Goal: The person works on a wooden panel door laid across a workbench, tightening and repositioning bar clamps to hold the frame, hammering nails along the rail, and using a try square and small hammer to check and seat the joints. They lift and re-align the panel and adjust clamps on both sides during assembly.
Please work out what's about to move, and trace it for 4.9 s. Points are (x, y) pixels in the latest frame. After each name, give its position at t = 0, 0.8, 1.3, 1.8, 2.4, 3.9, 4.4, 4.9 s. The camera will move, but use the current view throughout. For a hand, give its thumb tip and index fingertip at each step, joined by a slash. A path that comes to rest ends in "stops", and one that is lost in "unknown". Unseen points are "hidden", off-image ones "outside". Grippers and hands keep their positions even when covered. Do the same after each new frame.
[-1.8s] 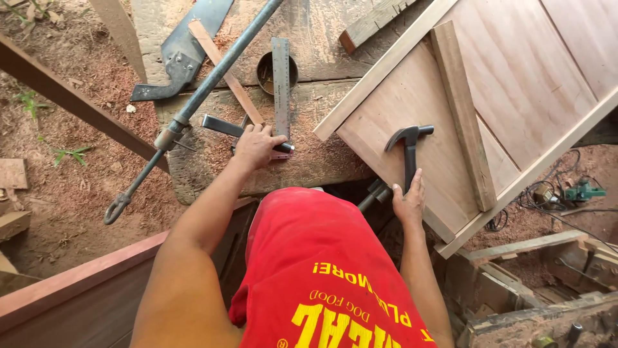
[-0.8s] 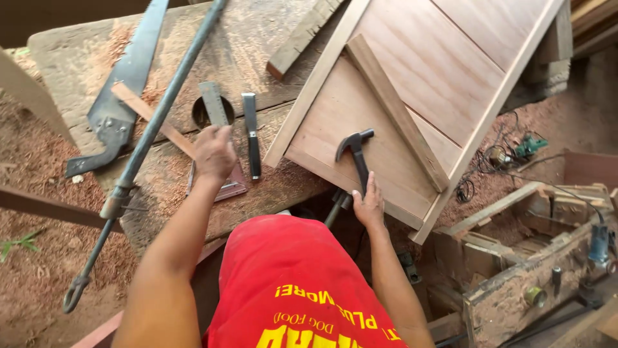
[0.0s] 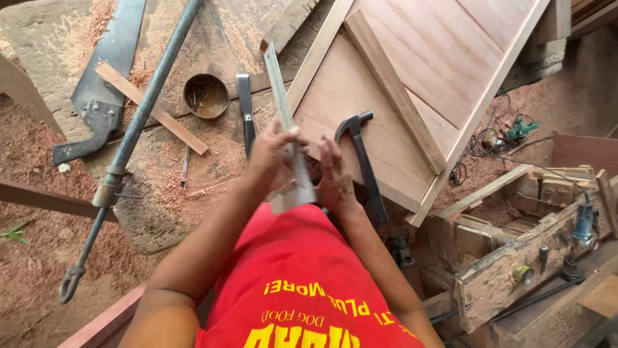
metal try square: (288, 130) (364, 97) (332, 101) (353, 86) (312, 130) (338, 102) (348, 131) (327, 132)
left hand: (294, 131)/(287, 116) (218, 140)/(186, 119) (210, 165)/(161, 127) (213, 165)/(163, 127) (214, 164)/(163, 127) (216, 169)/(164, 133) (216, 168)/(163, 133) (328, 209)/(323, 161)
right hand: (308, 169)/(336, 136) (352, 97)/(363, 92) (324, 100)/(333, 93) (344, 85)/(354, 80) (306, 127)/(316, 119) (339, 102)/(347, 96) (353, 129)/(362, 125) (320, 137)/(341, 138)

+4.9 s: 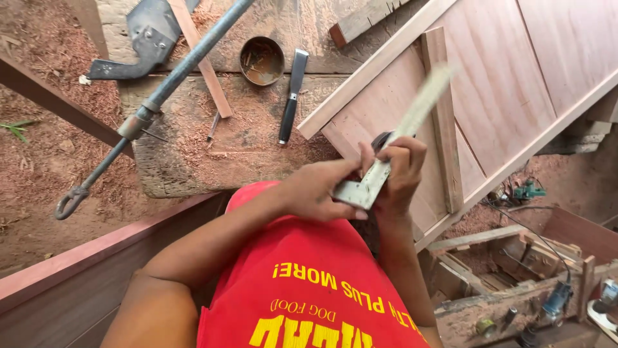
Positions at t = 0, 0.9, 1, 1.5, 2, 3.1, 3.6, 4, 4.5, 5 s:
metal try square: (398, 140) (250, 125) (255, 98) stops
small nail: hidden hidden hidden hidden hidden hidden (369, 172) (347, 164) (395, 84) hidden
left hand: (356, 217)/(362, 170) (256, 175)/(242, 163) (263, 144)/(253, 136) (269, 70)/(268, 75) (270, 68)/(264, 64) (298, 78)/(303, 70) (366, 175)/(369, 164) (337, 165)/(342, 155) (274, 93)/(257, 70) (276, 95)/(264, 73)
right hand: (366, 146)/(389, 153) (374, 204)/(402, 186) (373, 206)/(400, 187) (380, 210)/(405, 195) (382, 207)/(406, 194) (381, 202)/(398, 188) (377, 179)/(374, 171) (356, 166)/(356, 163) (399, 88)/(399, 85) (399, 73)/(398, 71)

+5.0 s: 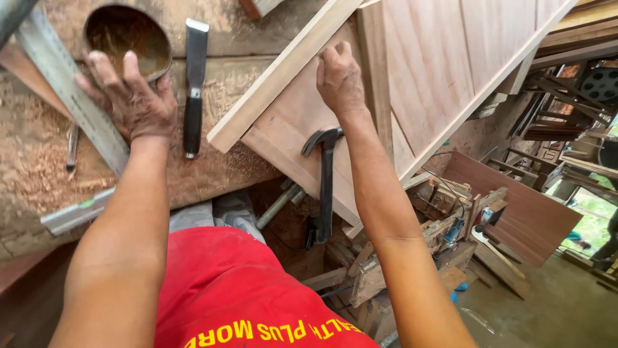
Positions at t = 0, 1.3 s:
right hand: (323, 58)/(322, 55) (296, 22)/(296, 10)

